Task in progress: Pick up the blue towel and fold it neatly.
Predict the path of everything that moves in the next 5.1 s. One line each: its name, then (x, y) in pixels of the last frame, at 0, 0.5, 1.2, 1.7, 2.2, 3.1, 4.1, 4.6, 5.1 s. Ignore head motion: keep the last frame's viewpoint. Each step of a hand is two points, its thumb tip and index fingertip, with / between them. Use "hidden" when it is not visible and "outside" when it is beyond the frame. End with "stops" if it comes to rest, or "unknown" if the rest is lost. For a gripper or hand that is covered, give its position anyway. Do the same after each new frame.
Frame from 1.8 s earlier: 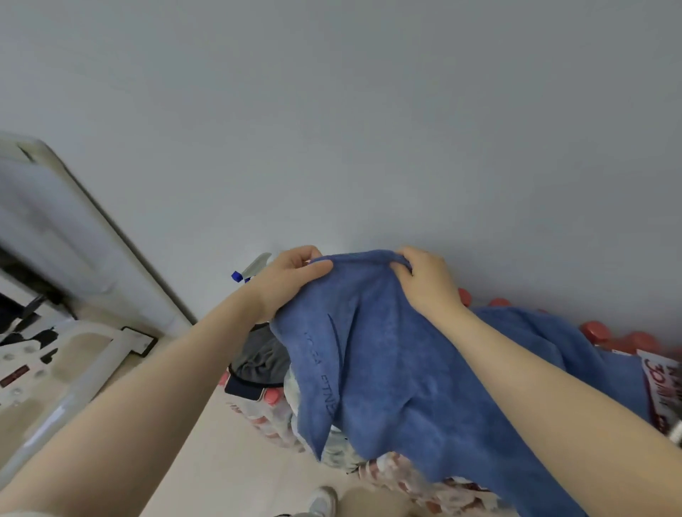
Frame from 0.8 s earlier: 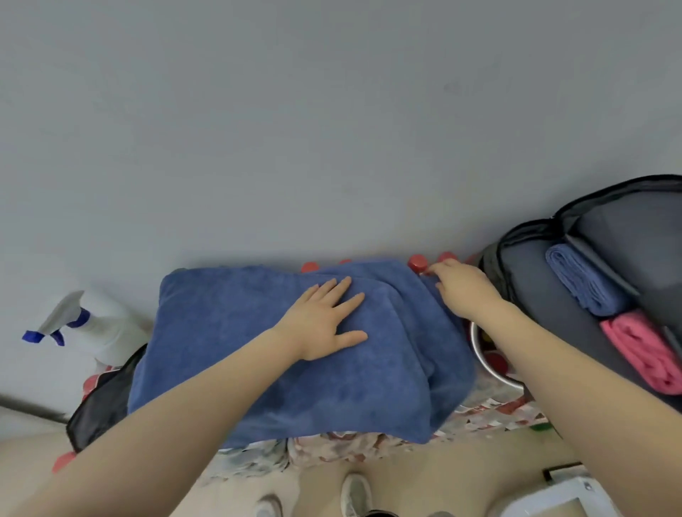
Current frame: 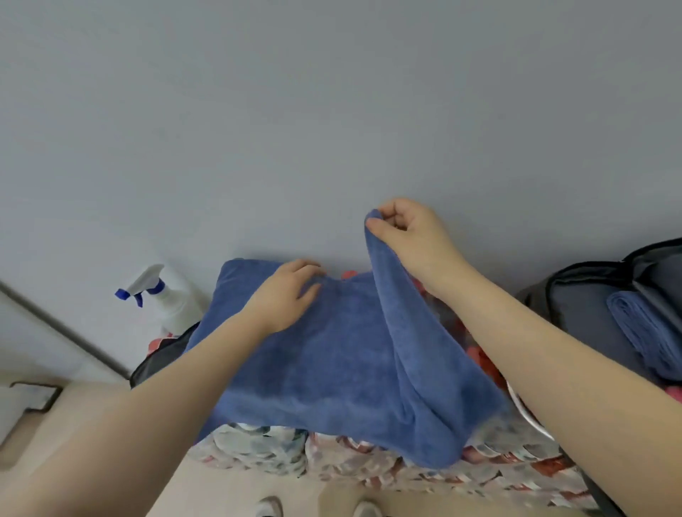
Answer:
large blue towel: (336, 362) (281, 359) (256, 355) (262, 356) (290, 381) (305, 385) (237, 497) outside outside
left hand: (315, 283)/(323, 271) (212, 277)/(219, 268) (204, 244)/(222, 262) (212, 248)/(214, 263) (256, 281)/(266, 299) (256, 279)/(284, 294) (128, 447)/(112, 478) outside (170, 442)/(168, 460)
right hand: (365, 216)/(370, 224) (265, 259)/(269, 274) (258, 265)/(260, 269) (245, 282)/(235, 287) (255, 291)/(249, 265) (270, 293)/(275, 295) (409, 397)/(408, 401) outside (484, 477)/(510, 489)

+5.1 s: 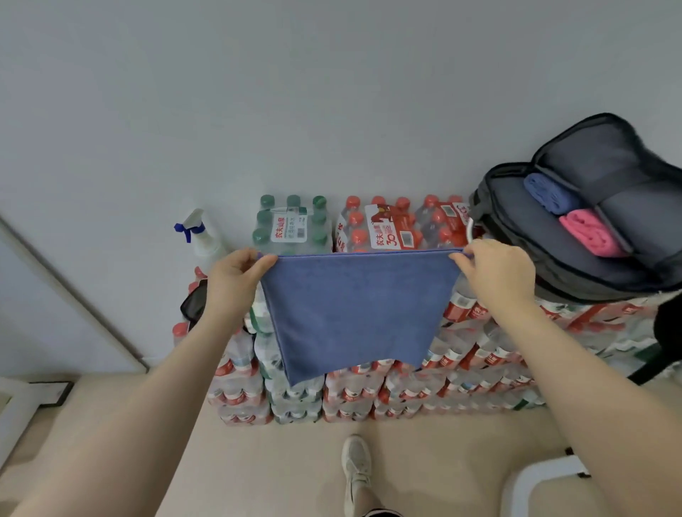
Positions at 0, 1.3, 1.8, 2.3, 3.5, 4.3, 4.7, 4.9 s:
large blue towel: (357, 309) (359, 242) (360, 244) (361, 243) (369, 251) (366, 245) (367, 240) (366, 236)
left hand: (271, 254)/(269, 270) (291, 204)/(287, 197) (283, 277)/(289, 280) (291, 269)/(296, 274) (287, 294)/(303, 278) (305, 205)/(303, 217) (306, 205)/(303, 212) (333, 215)/(331, 204)
right hand: (457, 255)/(472, 260) (413, 205)/(419, 196) (437, 279)/(442, 266) (426, 271)/(425, 272) (462, 279)/(454, 262) (417, 219)/(416, 219) (417, 212)/(417, 212) (386, 203)/(387, 189)

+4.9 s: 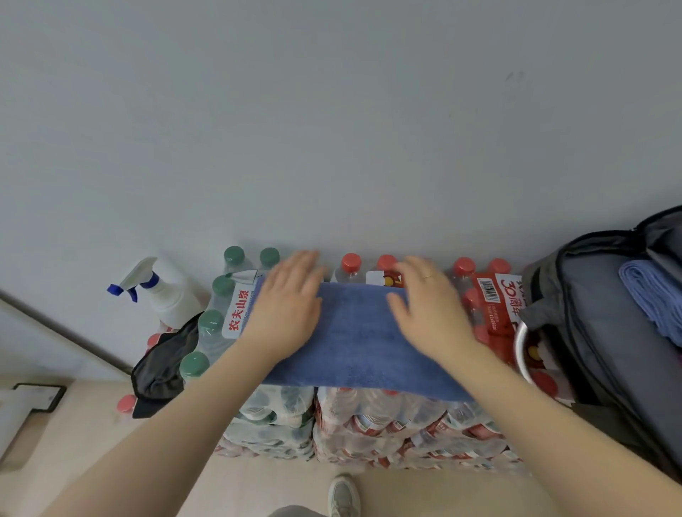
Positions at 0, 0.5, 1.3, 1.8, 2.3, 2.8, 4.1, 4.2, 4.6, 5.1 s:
large blue towel: (359, 336) (356, 340) (364, 319) (351, 333) (338, 327) (335, 326) (394, 322) (396, 320) (390, 309) (387, 317)
left hand: (313, 300)/(315, 276) (339, 367)/(321, 288) (436, 355)/(426, 294) (358, 300)/(375, 283) (331, 282)/(334, 268) (316, 300)/(309, 293) (407, 333)/(410, 283) (411, 339)/(410, 278) (411, 367)/(405, 273) (367, 373)/(396, 288)
right hand: (392, 290)/(397, 262) (406, 328)/(426, 294) (459, 287)/(461, 255) (360, 307)/(363, 284) (347, 322)/(358, 276) (352, 322)/(362, 276) (412, 310)/(419, 292) (422, 306)/(425, 295) (381, 317)/(395, 279) (414, 374)/(402, 341)

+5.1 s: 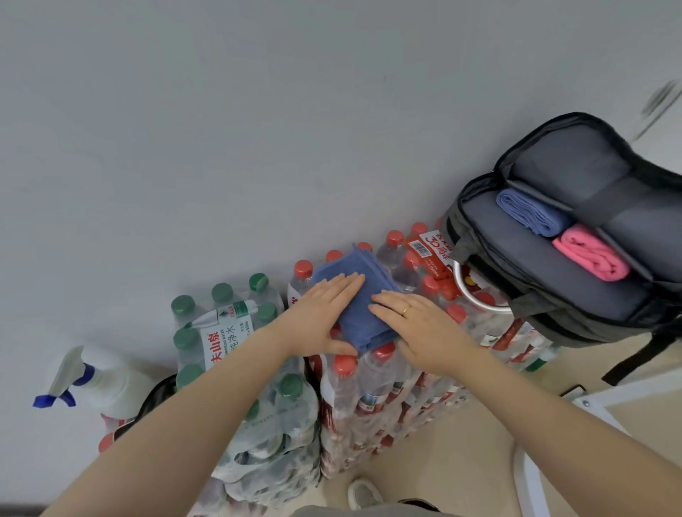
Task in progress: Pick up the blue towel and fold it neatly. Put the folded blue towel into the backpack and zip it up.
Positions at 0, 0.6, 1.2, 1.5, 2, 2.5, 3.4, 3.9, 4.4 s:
large blue towel: (360, 298) (363, 294) (556, 258) (552, 235) (572, 240) (561, 235) hidden hidden hidden
gray backpack: (565, 240) (565, 240) (565, 240) (565, 240) outside outside (647, 222) (666, 228) outside
left hand: (364, 351)/(358, 271) (375, 350)/(376, 292) (557, 237)/(540, 212) (553, 232)/(506, 191) (584, 273)/(564, 217) (590, 272)/(577, 225) (522, 282)/(515, 247) (635, 328)/(660, 320) outside
right hand: (400, 334)/(377, 314) (393, 313)/(381, 292) (567, 252)/(598, 197) (571, 227)/(576, 189) (651, 211)/(661, 183) outside (532, 297)/(526, 288) (677, 354)/outside outside

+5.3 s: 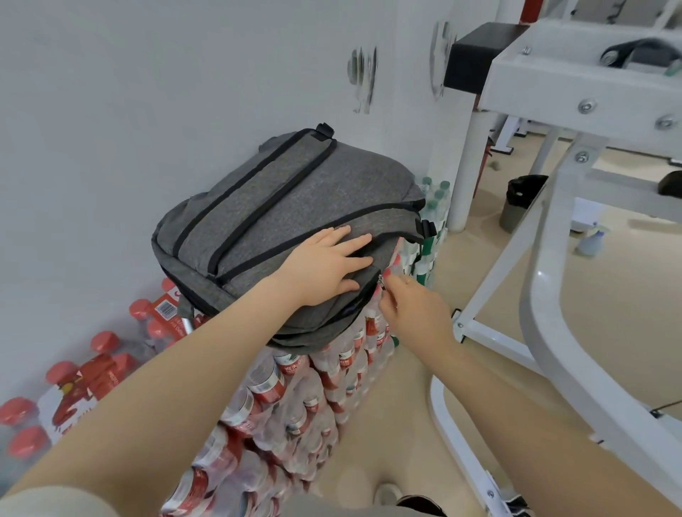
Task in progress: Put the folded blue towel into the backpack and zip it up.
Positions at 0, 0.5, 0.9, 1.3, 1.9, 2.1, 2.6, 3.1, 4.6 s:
gray backpack: (293, 235) (264, 246) (245, 255) (253, 248) (279, 244) (274, 235) (274, 235) (266, 237) (273, 231)
left hand: (362, 280)/(376, 252) (264, 336)/(284, 299) (213, 342)/(226, 343) (250, 333)/(259, 348) (157, 316)/(166, 307) (134, 285)/(142, 279) (133, 246)/(143, 245) (131, 232)/(123, 233) (137, 231)/(147, 249)
right hand: (386, 287)/(394, 298) (327, 340)/(338, 356) (234, 362)/(253, 377) (260, 344)/(255, 333) (286, 329)/(283, 334) (255, 330)/(272, 331) (153, 247)/(158, 236) (138, 241)/(148, 239) (168, 224)/(176, 206)

